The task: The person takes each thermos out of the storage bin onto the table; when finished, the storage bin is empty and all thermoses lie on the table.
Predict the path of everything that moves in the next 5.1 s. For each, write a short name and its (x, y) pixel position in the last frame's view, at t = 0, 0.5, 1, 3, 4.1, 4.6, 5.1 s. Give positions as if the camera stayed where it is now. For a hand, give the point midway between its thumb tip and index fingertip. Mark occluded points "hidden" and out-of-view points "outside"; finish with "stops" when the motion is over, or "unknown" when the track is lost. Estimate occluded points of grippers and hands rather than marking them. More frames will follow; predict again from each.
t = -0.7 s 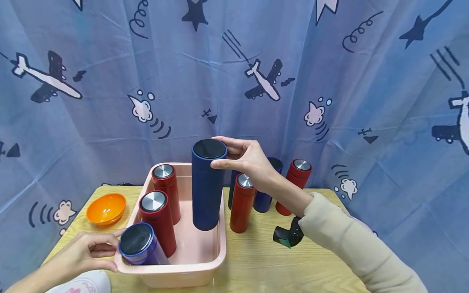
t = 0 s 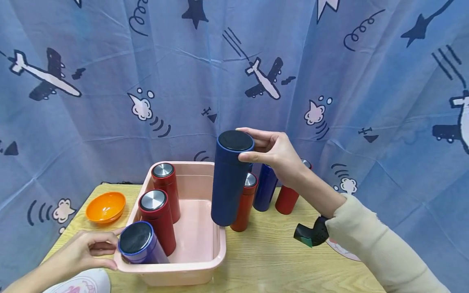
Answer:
matte navy thermos with black lid: (229, 180) (253, 189) (266, 205) (269, 202) stops
right hand: (247, 142) (274, 154) (286, 174) (287, 178) (285, 179) (293, 179) (306, 186)

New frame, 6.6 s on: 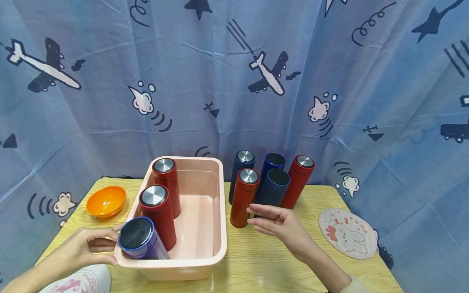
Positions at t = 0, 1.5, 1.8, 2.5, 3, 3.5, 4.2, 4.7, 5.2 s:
glossy blue thermos with black lid: (145, 243) (145, 243) (143, 242) (148, 241) (157, 239) (167, 238) (184, 233) (190, 231) (196, 228)
right hand: (260, 213) (164, 232) (157, 231) (157, 228) (166, 226) (175, 224) (193, 217) (200, 212) (205, 208)

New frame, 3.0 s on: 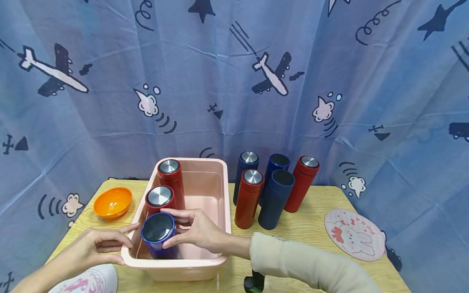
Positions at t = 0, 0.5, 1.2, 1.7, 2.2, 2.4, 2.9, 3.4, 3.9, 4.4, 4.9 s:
glossy blue thermos with black lid: (162, 239) (172, 238) (188, 233) (194, 231) (200, 229) (203, 229) (209, 231) (213, 231) (214, 224) (214, 219) (213, 208)
right hand: (171, 227) (180, 224) (198, 217) (205, 213) (209, 209) (213, 209) (221, 214) (226, 213) (228, 198) (228, 188) (227, 176)

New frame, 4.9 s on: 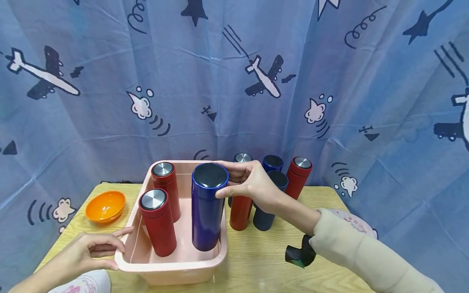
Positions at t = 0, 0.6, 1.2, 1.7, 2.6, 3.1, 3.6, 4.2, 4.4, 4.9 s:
glossy blue thermos with black lid: (207, 209) (209, 206) (231, 198) (257, 198) (290, 203) (300, 206) (300, 208) (297, 207) stops
right hand: (221, 177) (227, 167) (253, 155) (289, 159) (316, 176) (322, 182) (321, 186) (318, 186) stops

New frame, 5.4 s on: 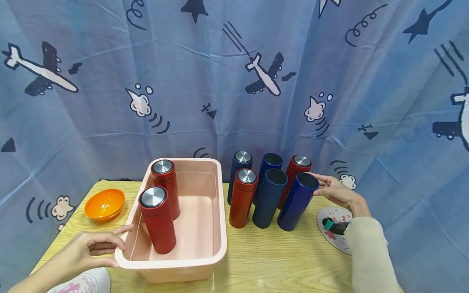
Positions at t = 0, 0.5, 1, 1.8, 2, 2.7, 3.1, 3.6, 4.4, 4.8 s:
right hand: (317, 183) (318, 184) (326, 192) (324, 208) (314, 210) (267, 209) (237, 206) (199, 205) (176, 197) (173, 197)

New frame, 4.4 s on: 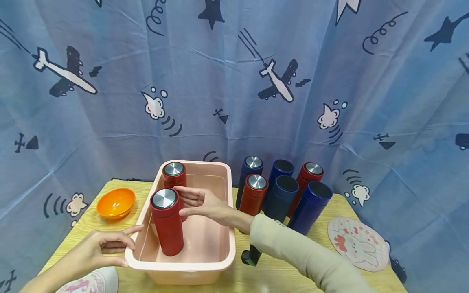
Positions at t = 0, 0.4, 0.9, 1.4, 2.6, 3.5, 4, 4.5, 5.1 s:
red thermos with silver lid: (168, 223) (168, 222) (167, 222) (168, 222) (191, 225) (202, 217) (207, 211) (216, 200) (232, 196)
right hand: (186, 200) (183, 199) (181, 199) (177, 199) (199, 200) (212, 190) (219, 179) (231, 163) (251, 155)

